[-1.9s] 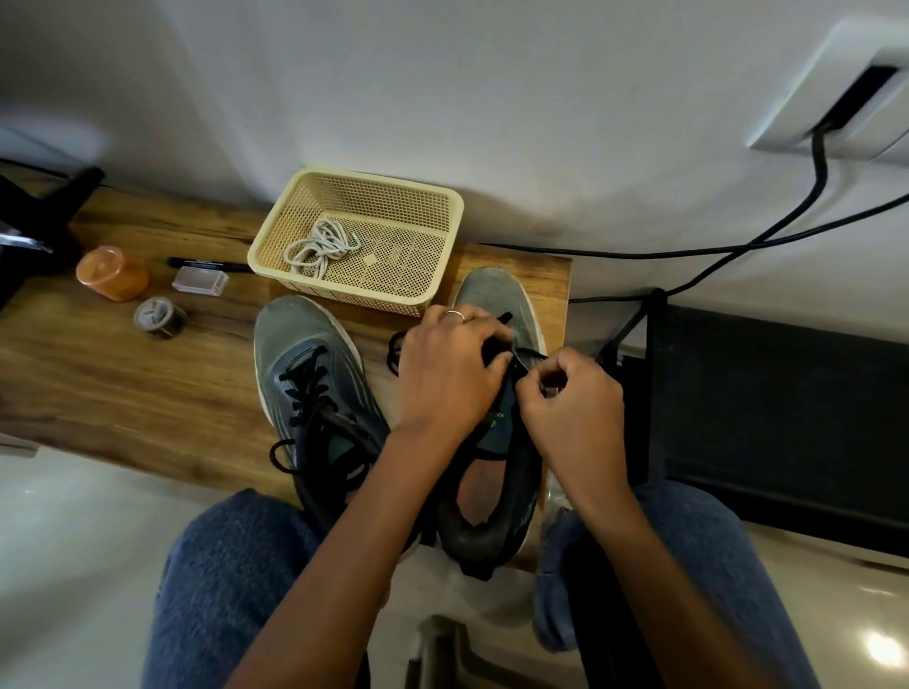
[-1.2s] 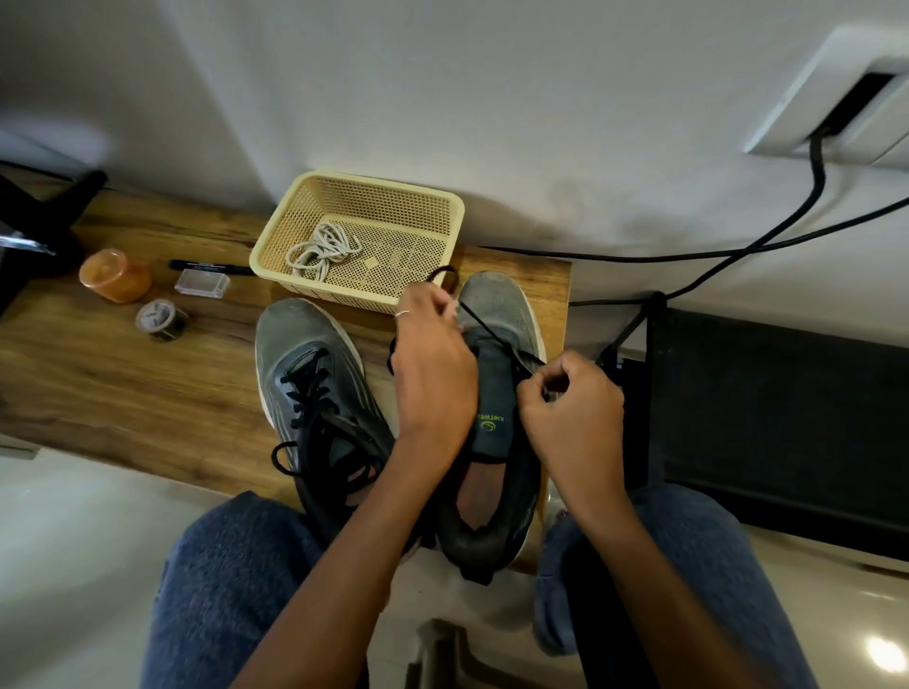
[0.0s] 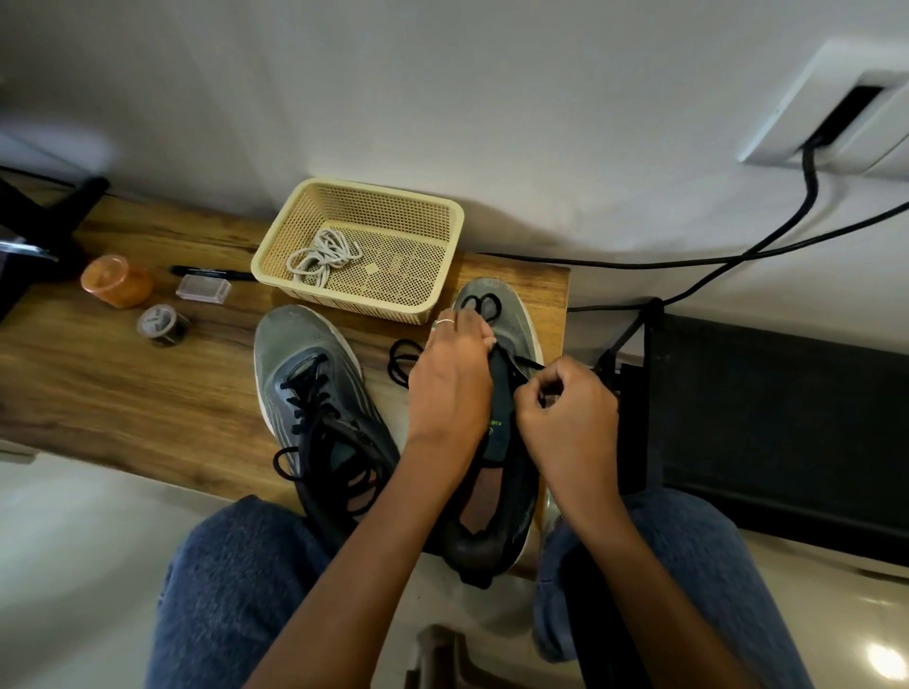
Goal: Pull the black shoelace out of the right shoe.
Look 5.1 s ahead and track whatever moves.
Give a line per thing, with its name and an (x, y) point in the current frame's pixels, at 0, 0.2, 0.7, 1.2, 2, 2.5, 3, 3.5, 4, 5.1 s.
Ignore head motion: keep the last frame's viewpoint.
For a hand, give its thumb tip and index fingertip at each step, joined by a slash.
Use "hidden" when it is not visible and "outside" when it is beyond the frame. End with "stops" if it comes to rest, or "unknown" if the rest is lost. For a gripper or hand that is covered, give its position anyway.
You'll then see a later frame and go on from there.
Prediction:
black shoelace: (480, 314) (447, 302) (500, 309) (497, 315) (445, 311) (441, 305) (431, 313) (490, 335) (440, 357) (376, 381)
left hand: (482, 326)/(480, 327) (419, 291)/(421, 284) (495, 341)/(504, 319) (497, 359)/(494, 345) (396, 293)/(392, 284) (506, 357)/(498, 339) (489, 341)/(478, 335) (516, 337)/(507, 328) (521, 416)/(505, 384) (474, 401)/(438, 360)
right hand: (531, 381)/(532, 392) (537, 380)/(536, 392) (536, 378)/(539, 390) (529, 379)/(531, 391) (539, 379)/(544, 393) (534, 377)/(537, 387) (528, 375)/(532, 388) (534, 375)/(536, 388) (544, 323)/(532, 323) (530, 449)/(523, 498)

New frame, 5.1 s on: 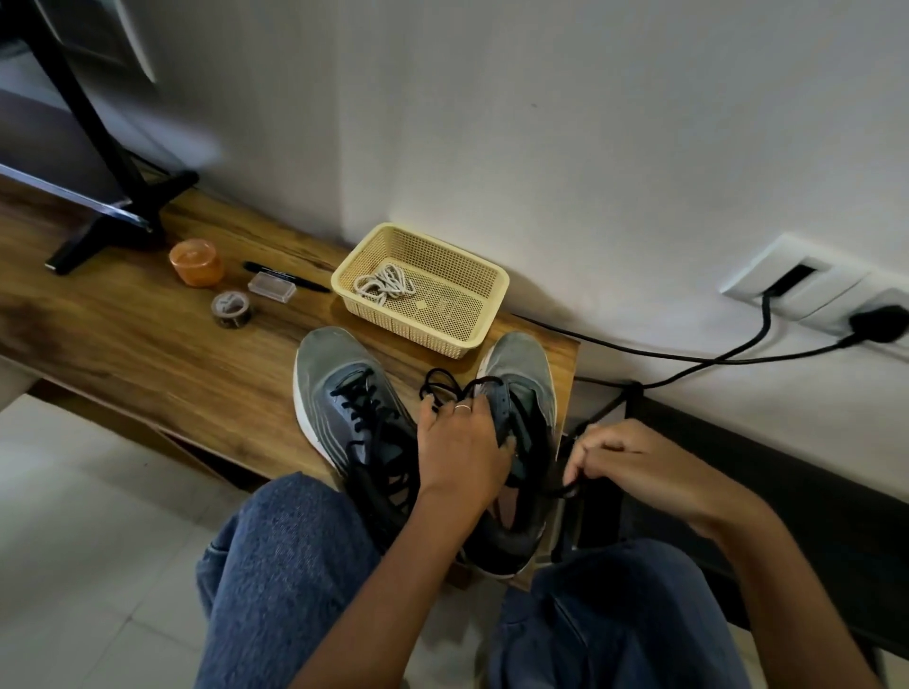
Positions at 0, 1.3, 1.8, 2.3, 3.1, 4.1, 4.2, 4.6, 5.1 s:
black shoelace: (457, 388) (463, 386) (475, 386) (475, 387) (493, 380) (482, 378) stops
left hand: (511, 425)/(481, 388) (488, 427)/(493, 378) (494, 416)/(498, 389) (482, 418)/(492, 387) (488, 406)/(492, 386) stops
right hand: (570, 460)/(563, 495) (535, 439)/(536, 444) (511, 393)/(520, 407) (510, 403)/(528, 421) (509, 392)/(516, 398) (530, 413)/(530, 419) (541, 393)/(539, 396) (500, 391)/(508, 387) (512, 439)/(512, 441)

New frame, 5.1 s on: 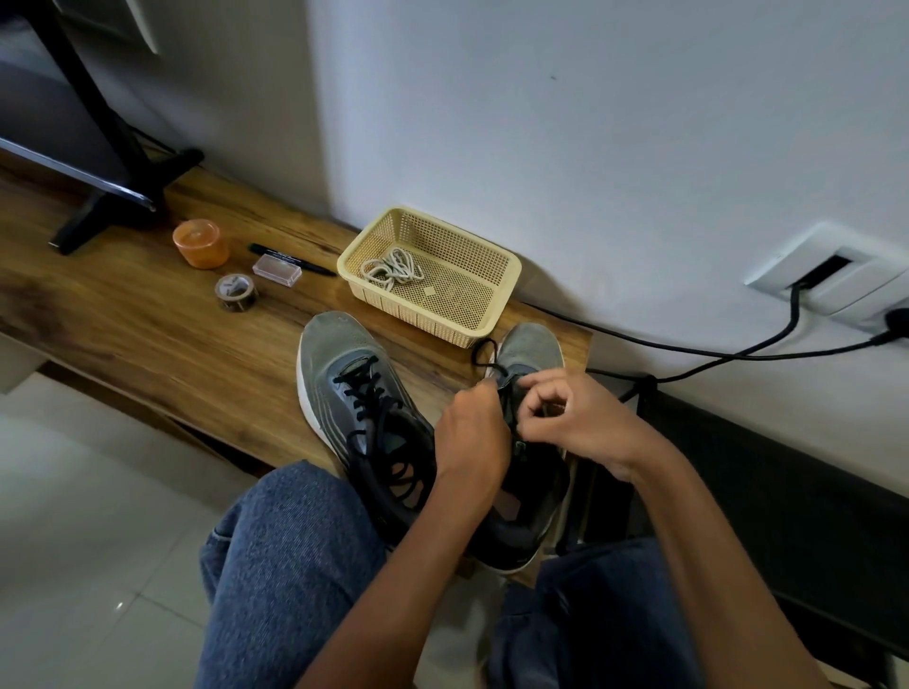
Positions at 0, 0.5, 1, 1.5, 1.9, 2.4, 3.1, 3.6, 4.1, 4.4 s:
grey sneaker: (524, 449) (521, 447) (520, 446) (522, 445) (522, 445) (521, 446) (519, 446) (556, 475) (610, 575) (610, 575)
black shoelace: (494, 369) (494, 371) (493, 374) (503, 375) (505, 380) (505, 379) (516, 443) (572, 357) (696, 320) (697, 314)
left hand: (490, 399)/(497, 388) (488, 395)/(496, 378) (487, 403)/(498, 379) (493, 396)/(497, 389) (488, 396)/(495, 386) (495, 390)/(497, 391) (484, 397)/(488, 395) (577, 382)/(567, 350) (594, 395)/(627, 422) (748, 157)/(779, 183)
right hand: (521, 433)/(520, 435) (516, 385)/(522, 393) (513, 392)/(521, 403) (526, 436)/(537, 426) (525, 395)/(525, 397) (520, 383)/(516, 376) (517, 460)/(517, 455) (575, 358)/(570, 353) (886, 212)/(900, 162) (637, 430)/(609, 400)

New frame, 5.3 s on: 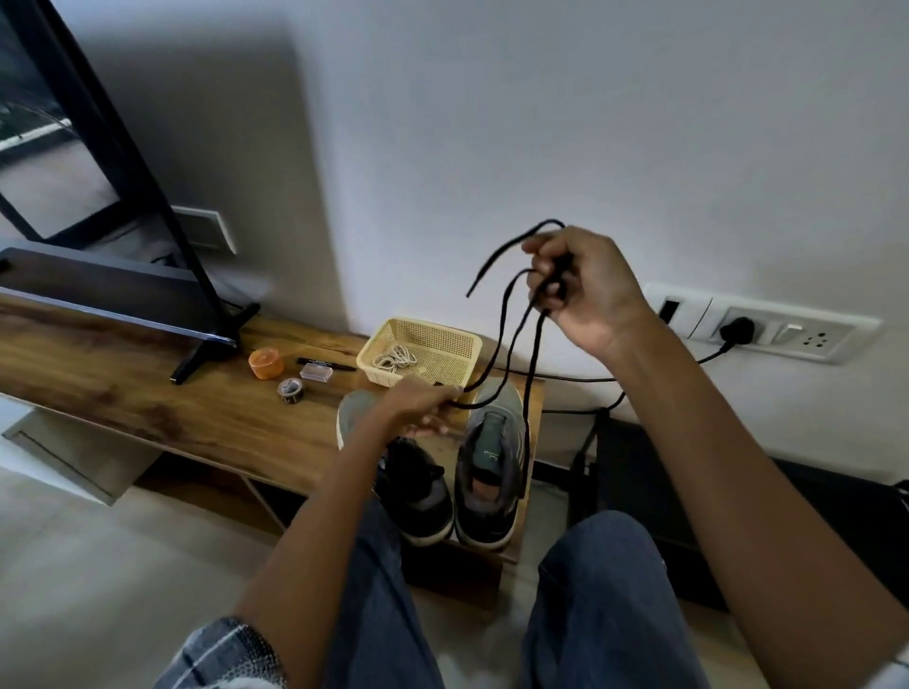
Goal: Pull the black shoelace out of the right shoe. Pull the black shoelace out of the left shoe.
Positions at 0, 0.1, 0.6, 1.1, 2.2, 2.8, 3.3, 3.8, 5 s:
black shoelace: (518, 313) (508, 299) (497, 294) (497, 299) (490, 414) (487, 449) stops
left hand: (460, 390)/(451, 411) (475, 402)/(468, 419) (500, 400)/(505, 399) (498, 407)/(505, 426) (521, 433)/(511, 428) (482, 464)/(470, 454) (469, 461)/(484, 451) (474, 473)/(475, 468) (385, 434)/(379, 430)
right hand: (541, 260)/(527, 254) (529, 239)/(517, 230) (503, 188)/(491, 180) (507, 200)/(492, 192) (495, 349)/(499, 361) (496, 455)/(492, 461) (500, 478)/(492, 471) (513, 474)/(510, 464) (418, 449)/(403, 427)

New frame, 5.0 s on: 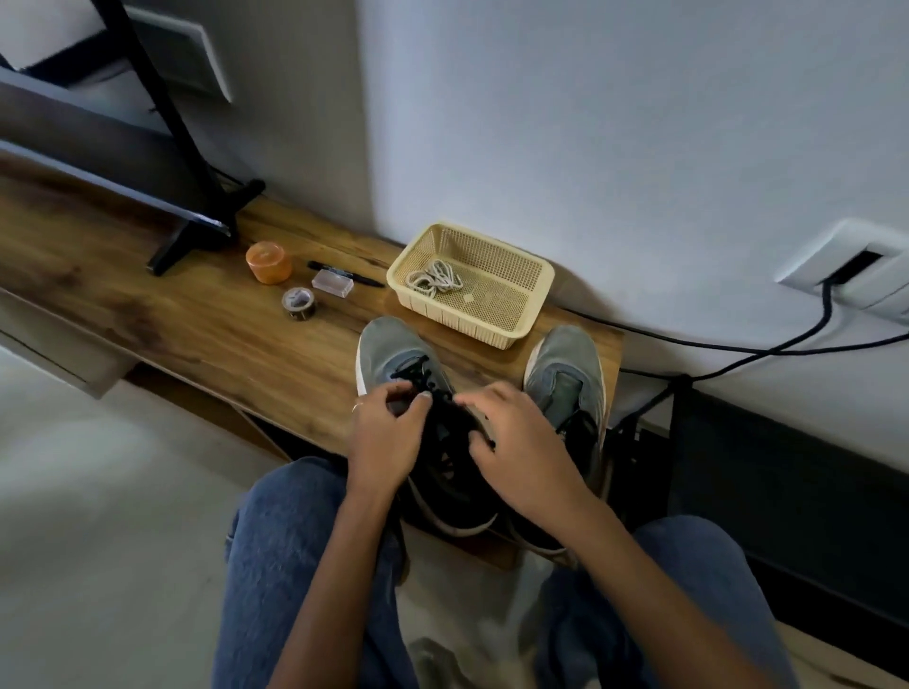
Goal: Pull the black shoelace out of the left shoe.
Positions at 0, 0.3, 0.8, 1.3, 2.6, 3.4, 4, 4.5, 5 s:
black shoelace: (430, 398) (425, 391) (461, 379) (510, 339) (447, 388) (434, 385) (441, 388) stops
left hand: (422, 390)/(414, 380) (432, 423)/(425, 374) (436, 395)/(440, 379) (440, 413)/(437, 384) (434, 379)/(441, 372) (406, 365)/(402, 357) (439, 375)/(440, 380) (443, 385)/(438, 351) (435, 375)/(436, 381)
right hand: (470, 423)/(451, 388) (460, 411)/(439, 380) (493, 330)/(489, 334) (594, 270)/(588, 268) (464, 399)/(464, 394) (470, 399)/(467, 400) (469, 398)/(469, 399) stops

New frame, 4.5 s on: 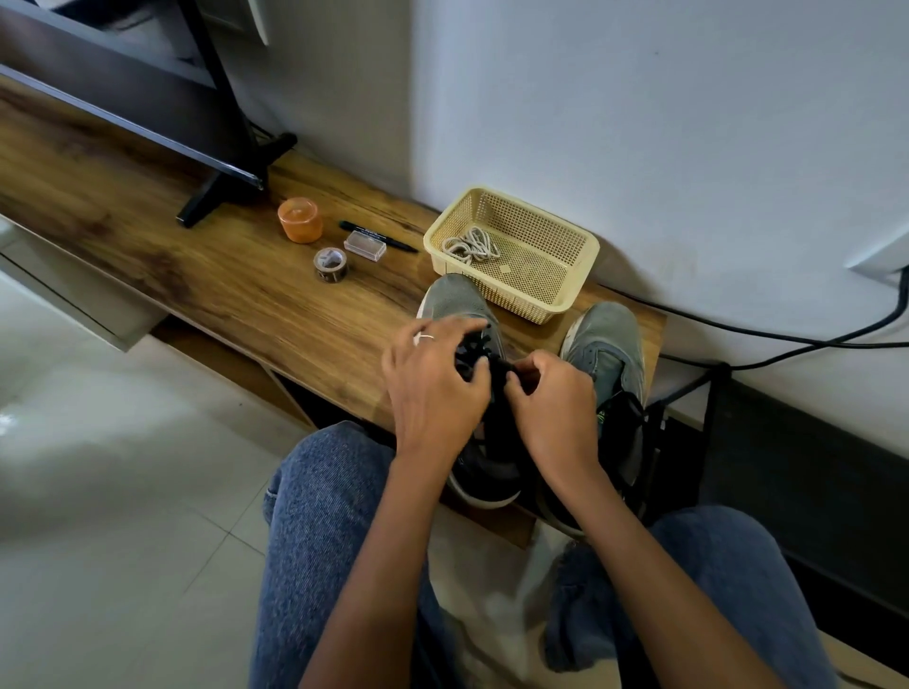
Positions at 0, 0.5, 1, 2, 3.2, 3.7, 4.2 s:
left hand: (484, 354)/(481, 318) (477, 343)/(477, 349) (419, 325)/(416, 319) (422, 332)/(427, 326) (475, 389)/(471, 358) stops
right hand: (513, 368)/(514, 370) (512, 366)/(513, 368) (516, 367)/(513, 374) (510, 367)/(506, 376) (482, 376)/(485, 372) (527, 353)/(525, 353) (489, 391)/(487, 383)

